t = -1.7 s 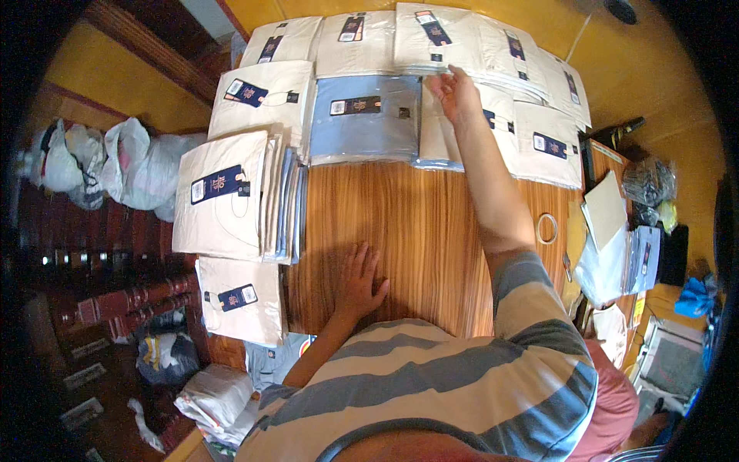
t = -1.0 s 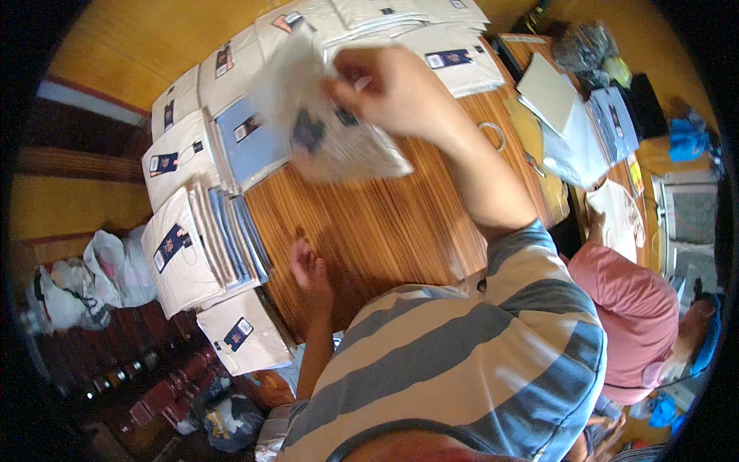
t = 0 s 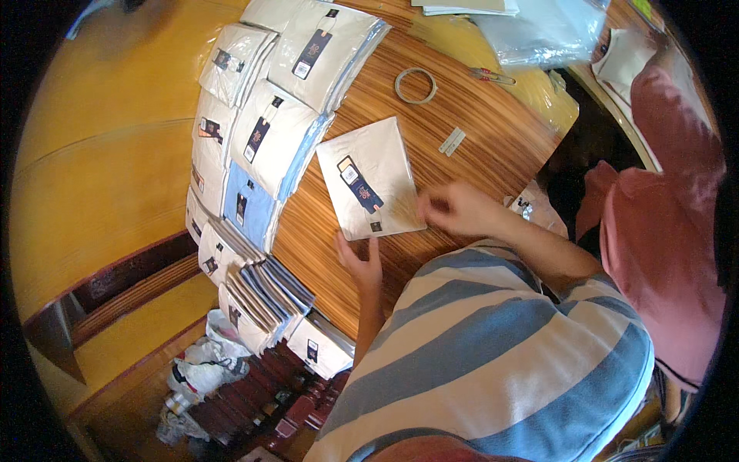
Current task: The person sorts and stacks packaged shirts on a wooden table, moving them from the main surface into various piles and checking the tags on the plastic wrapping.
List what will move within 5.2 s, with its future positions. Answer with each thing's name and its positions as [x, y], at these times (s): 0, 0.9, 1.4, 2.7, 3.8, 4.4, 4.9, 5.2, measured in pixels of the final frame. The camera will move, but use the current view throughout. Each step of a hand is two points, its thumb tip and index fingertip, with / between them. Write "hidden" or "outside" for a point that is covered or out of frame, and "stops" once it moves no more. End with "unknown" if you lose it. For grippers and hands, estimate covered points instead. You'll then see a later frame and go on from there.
cream packaged shirt with navy and orange tags: [369, 179] [380, 203] [300, 49] stops
cream packaged shirt with fanned navy and orange tags: [214, 133] [214, 133] [214, 133] [158, 166] [350, 241] [267, 276] [279, 380] [247, 394]
left hand: [369, 238]/[339, 233] [341, 250]/[340, 245] [299, 108]/[282, 103] [159, 190]/[161, 190] [340, 310]/[307, 308] [334, 339]/[304, 318] [277, 412]/[242, 403] [248, 398]/[241, 391]
right hand: [424, 219]/[423, 212] [426, 176]/[431, 163] [360, 6]/outside [421, 91]/[421, 82] [373, 238]/[372, 222] [290, 300]/[281, 271] [267, 377]/[259, 376] [231, 357]/[208, 335]

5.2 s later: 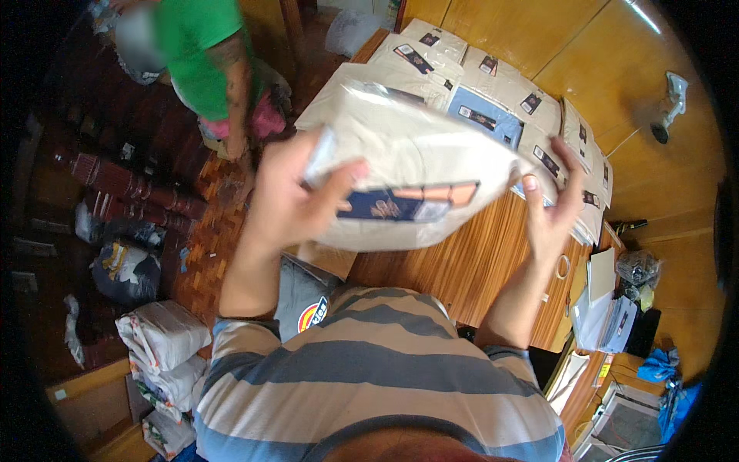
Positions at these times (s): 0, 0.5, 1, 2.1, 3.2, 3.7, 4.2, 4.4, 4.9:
cream packaged shirt with fanned navy and orange tags: [404, 173] [367, 105] [374, 107] [370, 103] [370, 103] hidden hidden hidden hidden
cream packaged shirt with navy tag: [577, 133] [577, 133] [577, 133] [577, 133] [578, 189] [469, 119] [379, 84] [376, 93] [357, 94]
left hand: [363, 164]/[358, 139] [342, 72]/[339, 68] [331, 74]/[322, 68] [424, 264]/[425, 236] [562, 272]/[590, 253] [429, 112]/[409, 95] [313, 71]/[304, 74] [316, 92]/[304, 96] [320, 96]/[318, 76]
right hand: [509, 174]/[532, 144] [412, 107]/[427, 118] [417, 115]/[440, 120] [562, 166]/[565, 166] [619, 243]/[610, 229] [522, 162]/[513, 144] [426, 72]/[436, 81] [423, 86]/[445, 91] [373, 79]/[385, 45]

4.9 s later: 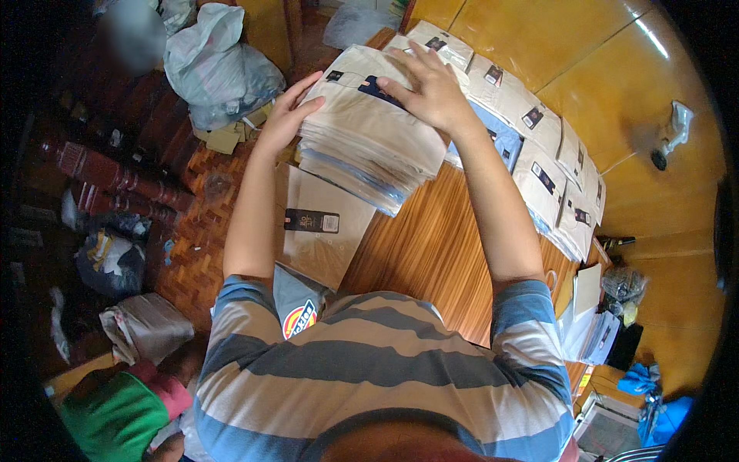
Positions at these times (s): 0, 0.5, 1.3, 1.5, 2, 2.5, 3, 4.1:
right hand: [384, 86]/[400, 50] [366, 111]/[373, 78] stops

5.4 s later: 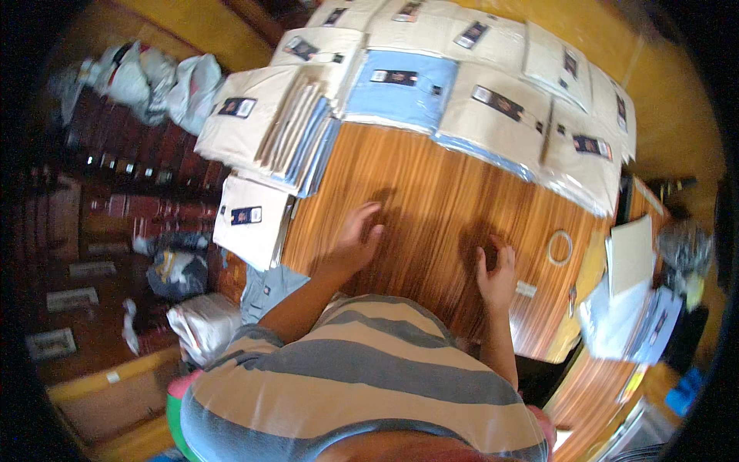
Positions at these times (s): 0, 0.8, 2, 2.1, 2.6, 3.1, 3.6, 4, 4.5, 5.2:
left hand: [378, 226]/[375, 207] [229, 166]/[256, 171] [234, 160]/[231, 165] [230, 164]/[227, 168] [199, 125]/[221, 101] [226, 114]/[246, 102] [202, 115]/[229, 96] [172, 131]/[191, 103] [233, 209]/[211, 168] [340, 318]/[340, 297]
right hand: [481, 250]/[493, 237] [250, 80]/[275, 74] [251, 91]/[264, 81] [254, 89]/[268, 78] [280, 32]/[295, 20] [289, 95]/[318, 83] [310, 99]/[336, 89] [390, 172]/[407, 164] [528, 161]/[515, 159] [573, 67]/[566, 68]

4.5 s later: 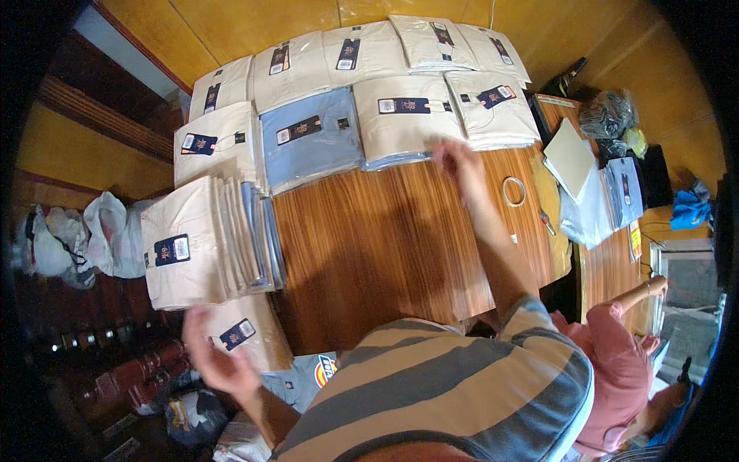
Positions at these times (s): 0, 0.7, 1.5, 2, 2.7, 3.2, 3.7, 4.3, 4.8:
cream packaged shirt with navy tag and looped string: [433, 42] [415, 43] [440, 277] [162, 267] [182, 249] [184, 245] stops
left hand: [241, 345]/[192, 318] [388, 369]/[376, 353] [401, 324]/[393, 296] [124, 277]/[121, 259] [147, 259]/[153, 242] [143, 254]/[151, 232] [135, 253]/[147, 229] [142, 270]/[162, 252] [172, 331]/[181, 308]
right hand: [451, 143]/[439, 147] [439, 36]/[434, 40] [503, 224]/[490, 208] [181, 214]/[197, 201] [208, 202]/[230, 179] [211, 199]/[232, 177] [212, 198]/[229, 186] [276, 199]/[274, 199] [224, 126]/[217, 147]

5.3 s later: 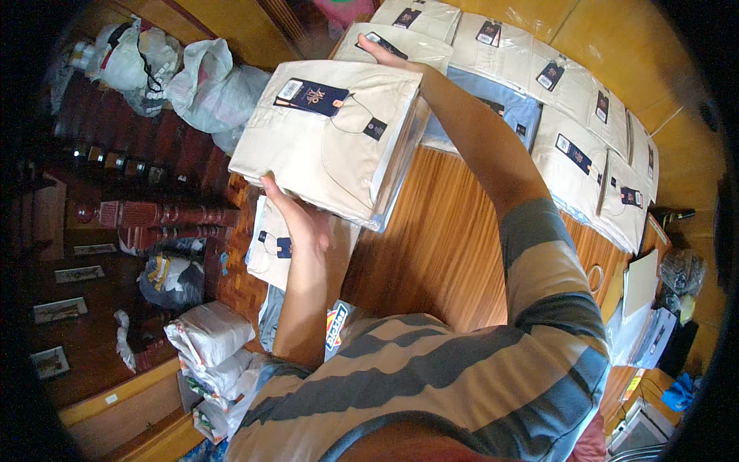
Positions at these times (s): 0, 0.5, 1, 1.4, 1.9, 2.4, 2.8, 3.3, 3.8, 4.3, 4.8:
cream packaged shirt with navy tag: [645, 162] [645, 162] [645, 162] [645, 162] [645, 162] [645, 162] [645, 162] [645, 162] [640, 156] [647, 148] [656, 262]
left hand: [255, 181]/[284, 162] [255, 176]/[284, 154] [210, 209]/[220, 192] unknown
right hand: [349, 39]/[339, 66] [346, 54]/[338, 74] [368, 36]/[351, 60] [427, 145]/[417, 127] [400, 151]/[417, 136] [415, 151]/[417, 134] [431, 181]/[440, 169] [571, 243]/[568, 238] [653, 192]/[653, 203] [670, 170]/[669, 172] [674, 278]/[675, 273]

